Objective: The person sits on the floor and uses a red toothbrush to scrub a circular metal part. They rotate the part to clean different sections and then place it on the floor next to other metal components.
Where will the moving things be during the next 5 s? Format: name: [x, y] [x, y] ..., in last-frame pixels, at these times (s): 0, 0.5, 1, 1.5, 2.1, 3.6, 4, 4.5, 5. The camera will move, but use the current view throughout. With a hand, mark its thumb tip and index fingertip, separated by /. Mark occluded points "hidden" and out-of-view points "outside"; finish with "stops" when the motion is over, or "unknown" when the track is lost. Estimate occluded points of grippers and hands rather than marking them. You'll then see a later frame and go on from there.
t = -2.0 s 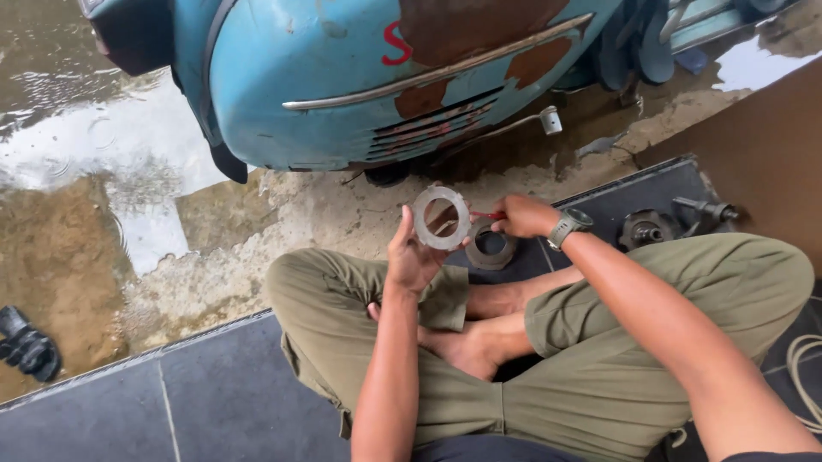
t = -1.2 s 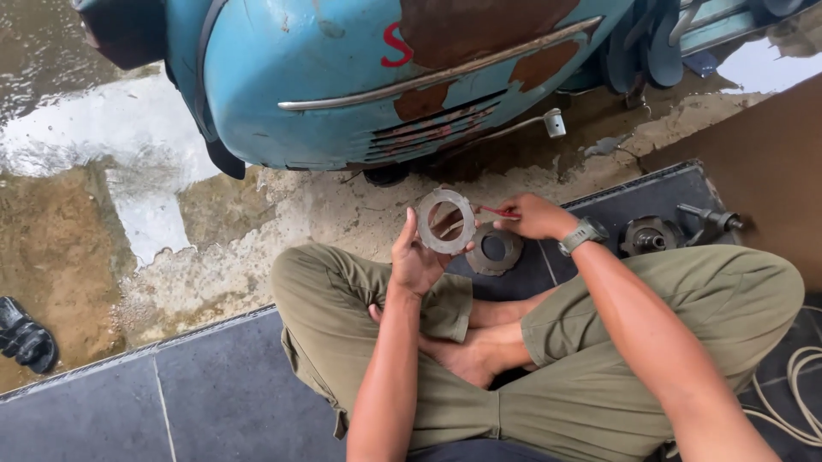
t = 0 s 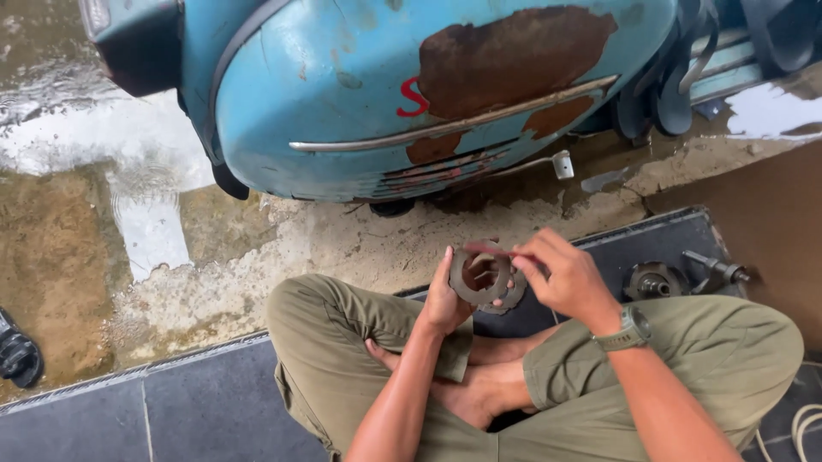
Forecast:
red toothbrush: [505, 253] [506, 253] [507, 262] [510, 253] [500, 269] [507, 256] [499, 267] [504, 261] [498, 270]
left hand: [449, 244]/[494, 241] [445, 243]/[493, 243] [446, 251]/[492, 250] [444, 250]/[495, 247] [438, 252]/[490, 250] [436, 260]/[483, 247] stops

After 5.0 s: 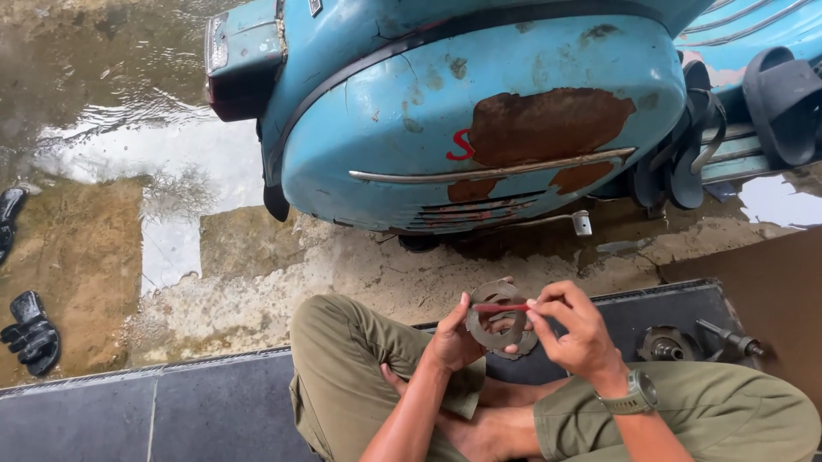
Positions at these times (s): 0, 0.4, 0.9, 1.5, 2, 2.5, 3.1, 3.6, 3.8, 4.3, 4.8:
left hand: [458, 294]/[505, 294] [456, 293]/[503, 292] [463, 292]/[509, 282] [462, 294]/[508, 286] [465, 293]/[511, 285] [457, 291]/[510, 285] [456, 290]/[506, 275] [459, 294]/[499, 271] [455, 296]/[496, 271] [466, 300]/[501, 269] [469, 305]/[501, 278]
right hand: [527, 312]/[530, 313] [526, 312]/[529, 312] [539, 308]/[544, 305] [540, 310]/[542, 302] [532, 319]/[533, 312] [536, 302]/[539, 303] [537, 299]/[541, 299] [534, 303]/[537, 304] [537, 299]/[540, 301] [538, 298]/[541, 301] [526, 312]/[530, 312]

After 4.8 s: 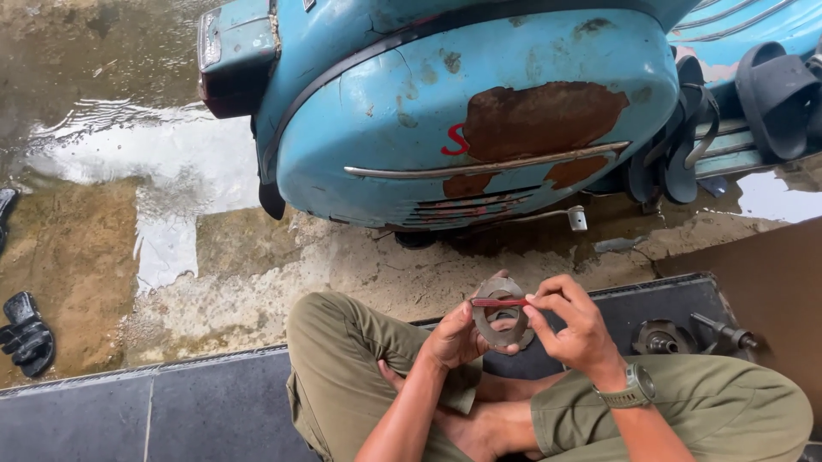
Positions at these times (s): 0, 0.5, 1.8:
left hand: [466, 301]/[498, 274] [460, 297]/[502, 274] [459, 300]/[508, 290]
right hand: [524, 308]/[527, 308] [531, 300]/[537, 301] [537, 304]/[543, 299]

